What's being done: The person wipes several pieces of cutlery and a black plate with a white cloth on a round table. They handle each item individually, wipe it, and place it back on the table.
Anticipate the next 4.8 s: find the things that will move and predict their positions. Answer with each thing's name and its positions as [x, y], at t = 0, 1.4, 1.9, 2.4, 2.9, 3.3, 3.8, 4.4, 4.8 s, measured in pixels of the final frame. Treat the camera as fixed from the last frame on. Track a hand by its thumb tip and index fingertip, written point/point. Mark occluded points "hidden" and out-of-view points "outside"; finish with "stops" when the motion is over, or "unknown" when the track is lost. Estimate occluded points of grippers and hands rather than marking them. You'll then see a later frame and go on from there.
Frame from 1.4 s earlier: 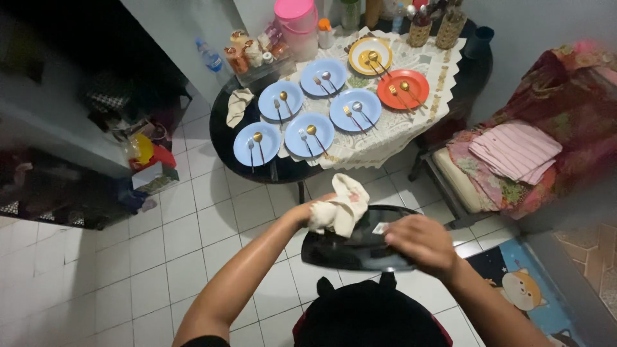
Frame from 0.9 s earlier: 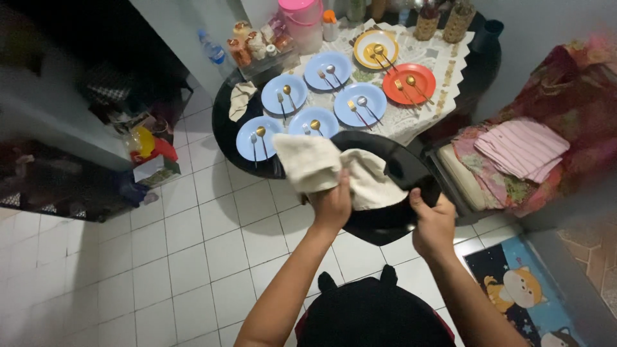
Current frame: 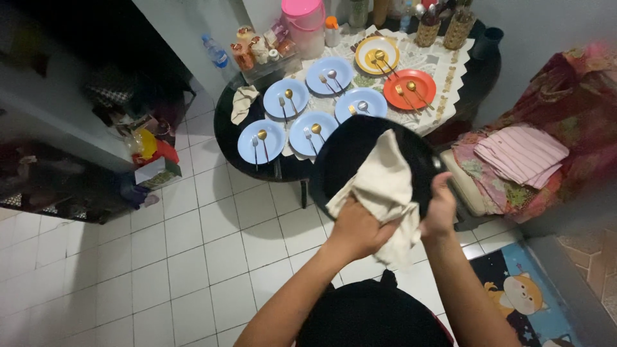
black square plate: [376, 173] [384, 241] [348, 242] [335, 247] [332, 212] [309, 217] [320, 211] [350, 207] [369, 186]
white wiping cloth: [384, 193] [346, 223] [315, 218] [315, 228] [268, 213] [282, 200] [284, 194] [307, 182] [352, 209]
left hand: [400, 219]/[392, 193] [338, 225]/[342, 216] [309, 193]/[300, 204] [293, 235]/[302, 212] [275, 220]/[257, 206] [312, 219]/[305, 197] [330, 220]/[314, 188] [337, 194]/[328, 171] [370, 228]/[370, 202]
right hand: [448, 170]/[404, 166] [389, 224]/[379, 210] [345, 223]/[336, 215] [335, 234]/[319, 227] [371, 193]/[369, 188] [360, 197]/[345, 208] [357, 203]/[348, 198] [388, 217]/[390, 215] [429, 191]/[406, 201]

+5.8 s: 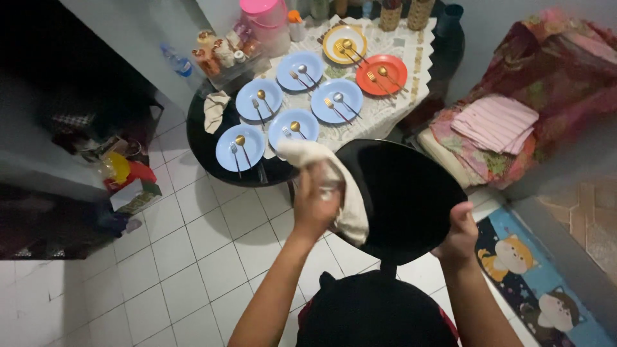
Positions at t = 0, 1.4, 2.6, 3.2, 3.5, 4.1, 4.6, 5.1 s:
black square plate: [397, 200] [375, 220] [366, 208] [356, 188] [366, 197] [358, 225] [359, 223] [358, 170]
white wiping cloth: [333, 183] [333, 268] [377, 177] [368, 204] [360, 198] [371, 186] [386, 184] [416, 199]
left hand: [344, 190]/[332, 165] [327, 214]/[334, 216] [315, 185]/[336, 197] [303, 187]/[317, 205] [315, 185]/[327, 205] [334, 192]/[328, 216] [345, 196]/[333, 215] [302, 165]/[309, 163]
right hand: [473, 201]/[420, 184] [346, 273]/[342, 266] [354, 211]/[360, 192] [353, 215]/[357, 197] [349, 207]/[353, 193] [371, 195]/[363, 167] [377, 192]/[375, 168] [392, 189]/[407, 195]

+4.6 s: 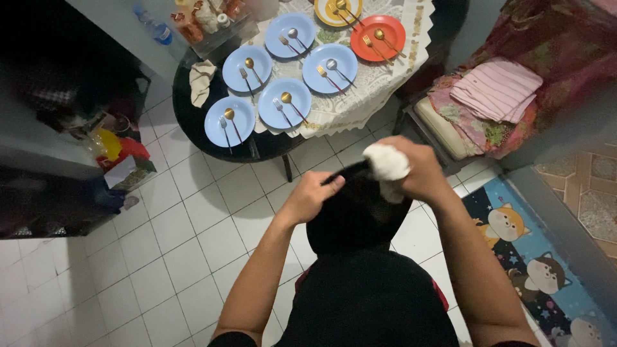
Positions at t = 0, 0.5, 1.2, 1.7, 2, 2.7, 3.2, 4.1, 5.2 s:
black square plate: [359, 207] [358, 151] [360, 163] [391, 167] [371, 181] [362, 166] [358, 173] [356, 179] [360, 193]
white wiping cloth: [388, 166] [419, 182] [408, 214] [361, 176] [407, 155] [371, 190] [361, 187] [387, 177] [385, 157]
left hand: [344, 179]/[331, 199] [298, 147]/[306, 144] [322, 162]/[335, 154] [328, 170]/[367, 167] [319, 170]/[358, 163] [309, 161]/[344, 154] [313, 166]/[346, 161] [311, 169]/[340, 160] [315, 177]/[350, 184]
right hand: [378, 175]/[377, 150] [394, 172]/[410, 178] [396, 233]/[400, 211] [353, 218]/[344, 200] [397, 175]/[395, 159] [358, 209]/[356, 189] [362, 196]/[358, 177] [386, 181]/[383, 168] [378, 168]/[380, 151]

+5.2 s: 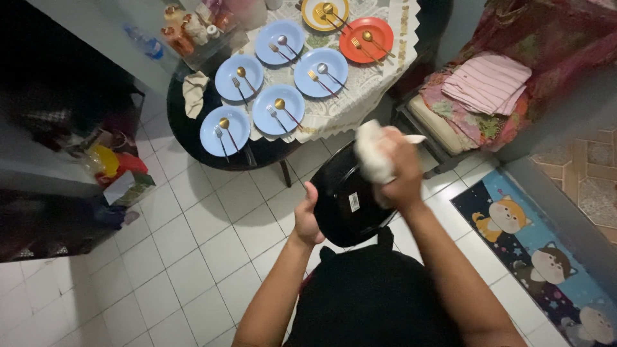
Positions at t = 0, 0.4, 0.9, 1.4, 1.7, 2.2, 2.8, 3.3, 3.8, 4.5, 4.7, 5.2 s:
black square plate: [354, 191] [362, 164] [350, 170] [350, 171] [345, 186] [348, 187] [370, 169] [360, 168] [354, 168] [371, 189] [360, 164] [359, 157]
white wiping cloth: [376, 154] [338, 184] [346, 184] [350, 178] [392, 159] [400, 158] [423, 188] [415, 192] [374, 174] [371, 158] [348, 195] [340, 192]
left hand: [309, 178]/[344, 183] [309, 163]/[346, 156] [296, 167]/[336, 153] [290, 165]/[330, 150] [293, 179]/[328, 166] [294, 189]/[327, 176] [313, 154]/[316, 157] [312, 165]/[326, 162] [301, 171]/[325, 154] [329, 178]/[347, 175] [307, 167]/[330, 157] [320, 175]/[336, 159]
right hand: [371, 165]/[371, 148] [340, 229]/[323, 189] [348, 230]/[331, 185] [353, 213]/[340, 184] [384, 177]/[385, 156] [391, 167]/[399, 146] [404, 198]/[425, 175] [407, 208]/[411, 182] [370, 189]/[367, 177] [370, 178]/[369, 155] [354, 211]/[347, 190] [343, 210]/[340, 188]

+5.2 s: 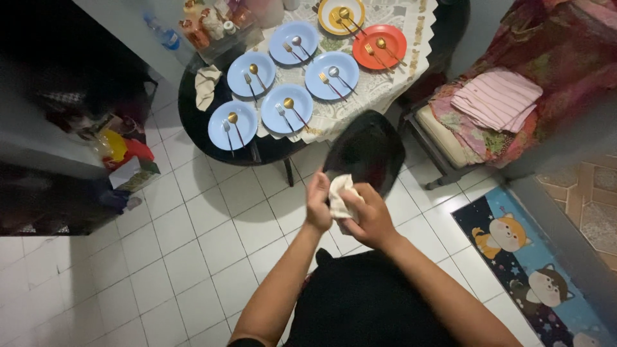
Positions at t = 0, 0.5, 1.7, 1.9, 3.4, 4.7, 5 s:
black square plate: [364, 162] [392, 188] [346, 236] [355, 223] [350, 180] [360, 168] [396, 203]
white wiping cloth: [342, 196] [358, 188] [364, 209] [387, 190] [389, 185] [361, 186] [399, 163]
left hand: [324, 177]/[341, 163] [342, 184]/[364, 185] [348, 229]/[359, 220] [338, 230]/[361, 193] [303, 180]/[325, 169] [303, 175]/[326, 159] [357, 192]/[375, 189]
right hand: [345, 213]/[343, 191] [349, 224]/[354, 193] [374, 206]/[360, 195] [388, 194]/[389, 175] [392, 206]/[392, 184] [355, 227]/[351, 203] [364, 204]/[374, 174]

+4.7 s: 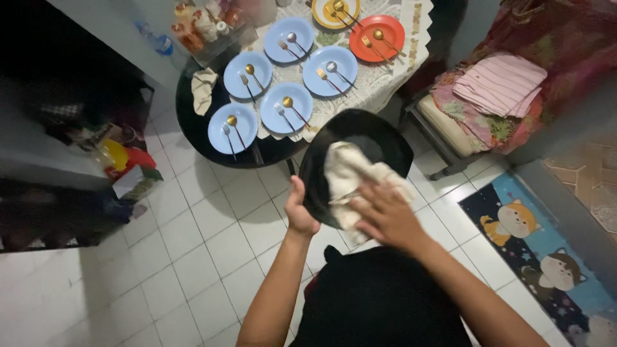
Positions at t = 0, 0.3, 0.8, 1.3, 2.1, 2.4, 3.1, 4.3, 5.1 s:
black square plate: [357, 166] [395, 199] [437, 158] [440, 118] [456, 28] [454, 22] [440, 0] stops
white wiping cloth: [359, 183] [396, 158] [492, 156] [468, 173] [454, 71] [451, 63] [453, 43] [366, 17] outside
left hand: [298, 177]/[321, 159] [354, 191]/[372, 187] [375, 157]/[397, 144] [400, 114]/[405, 113] [364, 21]/[364, 22] [350, 13]/[349, 14] outside [347, 14]/[349, 18] outside
right hand: [355, 225]/[350, 202] [362, 202]/[371, 171] [476, 173]/[497, 149] [468, 155]/[466, 148] [458, 53]/[465, 63] [459, 45]/[464, 51] [445, 27]/[453, 33] outside outside

